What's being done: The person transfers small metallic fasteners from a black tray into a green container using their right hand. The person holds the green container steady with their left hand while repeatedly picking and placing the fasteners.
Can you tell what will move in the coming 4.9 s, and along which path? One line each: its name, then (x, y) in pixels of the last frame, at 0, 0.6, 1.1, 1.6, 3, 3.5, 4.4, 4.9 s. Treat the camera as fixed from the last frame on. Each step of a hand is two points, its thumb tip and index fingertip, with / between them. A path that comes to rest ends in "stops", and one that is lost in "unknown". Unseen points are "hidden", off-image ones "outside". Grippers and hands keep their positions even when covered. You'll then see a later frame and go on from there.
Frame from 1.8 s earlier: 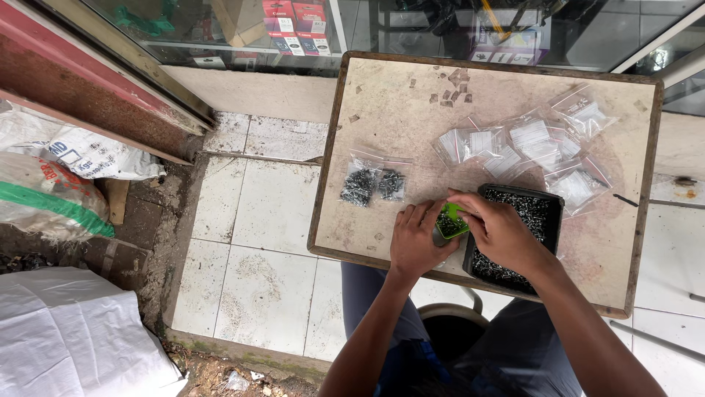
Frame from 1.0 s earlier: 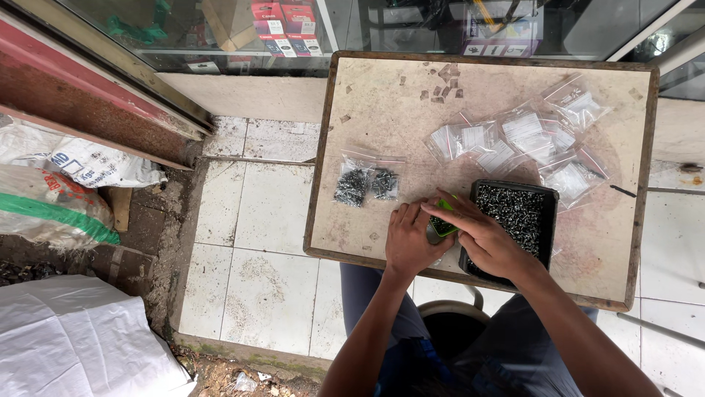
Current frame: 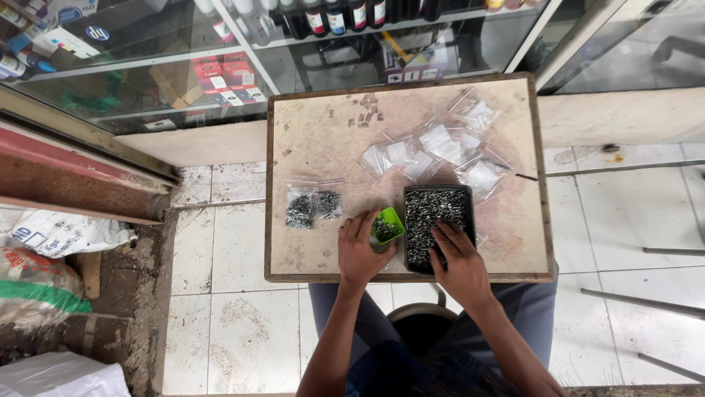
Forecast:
right hand: (429, 248)/(429, 228) (430, 251)/(428, 229) (443, 247)/(437, 223) (428, 238)/(419, 230) (421, 216)/(412, 233) (398, 212)/(393, 221) (382, 213)/(398, 232) (401, 221)/(386, 216)

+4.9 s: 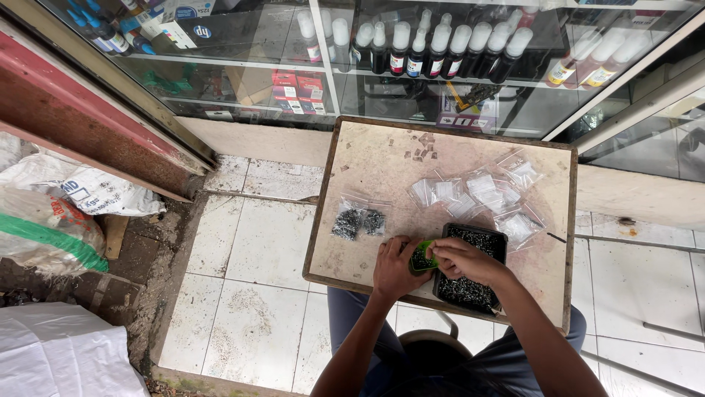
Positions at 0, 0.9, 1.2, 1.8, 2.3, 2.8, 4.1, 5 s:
right hand: (438, 251)/(423, 244) (431, 250)/(420, 244) (433, 251)/(424, 239) (427, 248)/(433, 249) (422, 250)/(428, 248) (448, 244)/(442, 235) (441, 249)/(425, 235) (439, 253)/(422, 228)

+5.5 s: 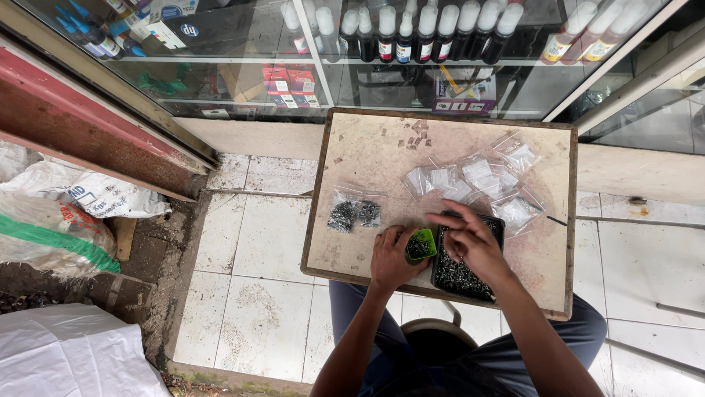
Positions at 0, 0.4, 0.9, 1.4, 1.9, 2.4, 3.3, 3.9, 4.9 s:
right hand: (455, 234)/(445, 200) (476, 254)/(467, 241) (457, 263)/(456, 245) (456, 260)/(456, 241) (456, 260)/(456, 241) (457, 260)/(457, 243) (461, 254)/(454, 250) (461, 251)/(456, 245) (439, 240)/(433, 233)

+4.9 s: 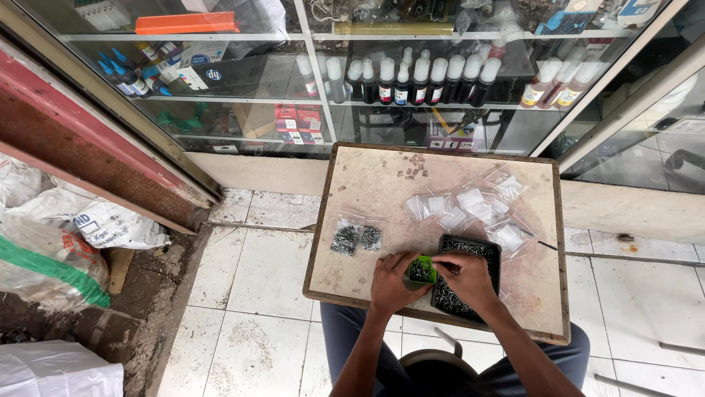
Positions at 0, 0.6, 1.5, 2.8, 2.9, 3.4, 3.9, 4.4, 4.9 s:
right hand: (438, 261)/(432, 254) (436, 266)/(430, 252) (461, 286)/(453, 274) (434, 263)/(431, 253) stops

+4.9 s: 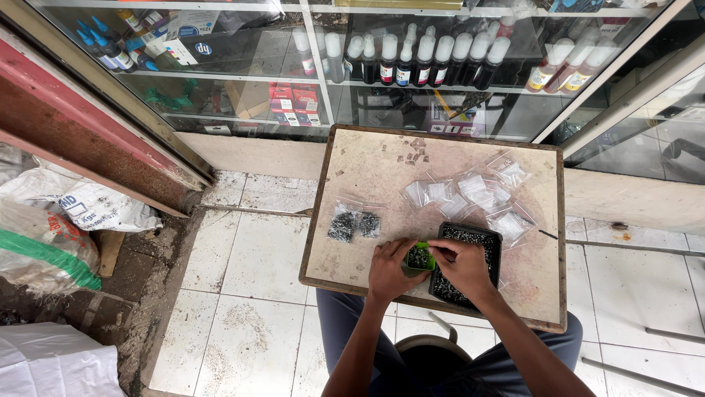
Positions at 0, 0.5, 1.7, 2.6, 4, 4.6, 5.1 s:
right hand: (436, 249)/(427, 240) (439, 252)/(428, 236) (438, 248)/(433, 234) (453, 266)/(446, 263) (458, 257)/(451, 256) (439, 247)/(430, 241) (437, 248)/(431, 229)

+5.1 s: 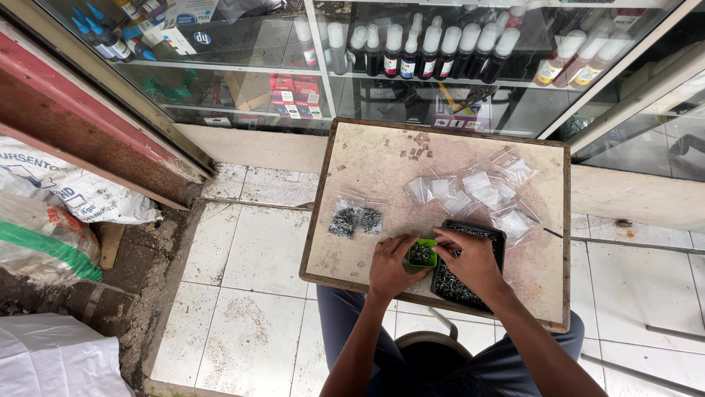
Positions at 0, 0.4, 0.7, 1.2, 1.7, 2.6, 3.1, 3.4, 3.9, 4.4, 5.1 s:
right hand: (439, 246)/(434, 227) (466, 243)/(460, 231) (456, 269)/(448, 257) (478, 257)/(472, 249) (472, 286)/(466, 274) (458, 283)/(450, 276) (471, 271)/(464, 266) (468, 266)/(461, 258) (437, 246)/(429, 237) (431, 246)/(427, 237) (430, 249)/(427, 241)

